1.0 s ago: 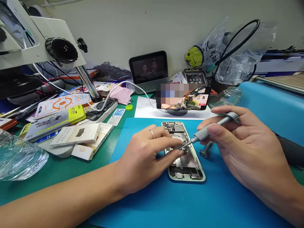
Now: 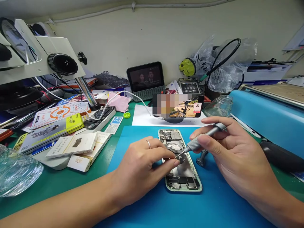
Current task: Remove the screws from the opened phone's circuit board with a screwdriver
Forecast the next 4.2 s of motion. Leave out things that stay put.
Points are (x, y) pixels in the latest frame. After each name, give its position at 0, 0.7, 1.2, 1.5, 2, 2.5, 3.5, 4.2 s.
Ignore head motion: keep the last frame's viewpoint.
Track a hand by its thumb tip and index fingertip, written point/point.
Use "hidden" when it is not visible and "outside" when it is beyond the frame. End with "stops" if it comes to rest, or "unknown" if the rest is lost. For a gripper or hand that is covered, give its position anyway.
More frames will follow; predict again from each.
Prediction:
right hand: (195, 129)/(200, 121) (193, 132)/(200, 122) (192, 132)/(197, 122) (195, 132)/(202, 121) (194, 132)/(201, 120) (195, 132)/(201, 119) (192, 135)/(201, 123) (195, 132)/(202, 121)

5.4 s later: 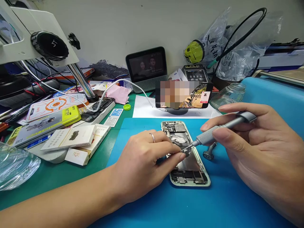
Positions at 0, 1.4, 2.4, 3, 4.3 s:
left hand: (183, 151)/(183, 156) (181, 148)/(186, 145) (182, 146)/(182, 152) (180, 146)/(182, 153) (166, 144)/(176, 145)
right hand: (211, 125)/(221, 110) (209, 120)/(212, 106) (207, 119)/(213, 107) (208, 119)/(213, 107) (207, 122)/(211, 106)

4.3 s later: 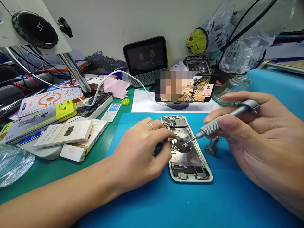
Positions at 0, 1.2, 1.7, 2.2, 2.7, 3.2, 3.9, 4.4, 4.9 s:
light silver precision screwdriver: (221, 122) hidden (208, 150) (212, 144) (230, 139) (232, 138) (229, 136) stops
left hand: (167, 139)/(177, 140) (171, 155)/(167, 152) (170, 155)/(168, 152) (170, 154)/(168, 153) (181, 155)/(177, 162) (179, 153)/(181, 157) stops

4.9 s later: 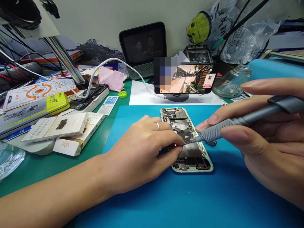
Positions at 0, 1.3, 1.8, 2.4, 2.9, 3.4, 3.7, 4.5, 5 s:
light silver precision screwdriver: (239, 122) (238, 123) (238, 123) (235, 124) (218, 132) (217, 131) (215, 132) (216, 134) (220, 131)
left hand: (180, 144)/(182, 148) (180, 145)/(182, 149) (179, 144)/(181, 150) (176, 143)/(182, 139) (174, 148)/(181, 130) (173, 147)/(181, 132) (174, 147)/(181, 134) stops
right hand: (208, 127)/(239, 77) (207, 128)/(232, 80) (207, 126)/(237, 77) (205, 126)/(230, 83) (193, 133)/(202, 107) (193, 131)/(201, 105) (191, 134)/(199, 106) (193, 135)/(198, 103) (197, 131)/(207, 99)

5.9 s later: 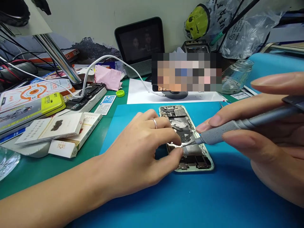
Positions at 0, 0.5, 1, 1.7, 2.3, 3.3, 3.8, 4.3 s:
light silver precision screwdriver: (242, 125) (241, 126) hidden (219, 94) (194, 106) stops
dark gray precision screwdriver: hidden hidden (254, 133) (254, 133) (254, 133) (247, 99) (238, 100) (232, 102)
left hand: (179, 144)/(179, 151) (180, 146)/(181, 154) (183, 149)/(189, 159) (181, 142)/(185, 153) (184, 145)/(184, 157) (179, 130)/(182, 138) (180, 132)/(185, 136) (179, 134)/(185, 135)
right hand: (207, 124)/(241, 73) (216, 123)/(248, 74) unknown

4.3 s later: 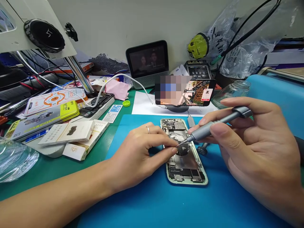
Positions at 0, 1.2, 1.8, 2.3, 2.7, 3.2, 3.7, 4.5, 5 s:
dark gray precision screwdriver: (215, 127) (213, 125) (217, 123) (217, 125) (219, 124) (219, 123) (215, 124) (206, 142) (200, 155)
left hand: (175, 147)/(181, 149) (171, 143)/(179, 148) (172, 143)/(179, 148) (172, 144)/(179, 148) (173, 144)/(180, 150) (172, 143)/(179, 149) (172, 145)/(177, 147) (170, 159)/(178, 138) (171, 161)/(178, 140)
right hand: (208, 120)/(221, 103) (206, 119)/(218, 104) (209, 119)/(224, 102) (209, 119)/(226, 102) (210, 118)/(226, 100) (203, 129)/(225, 96) (201, 128)/(225, 97) unknown

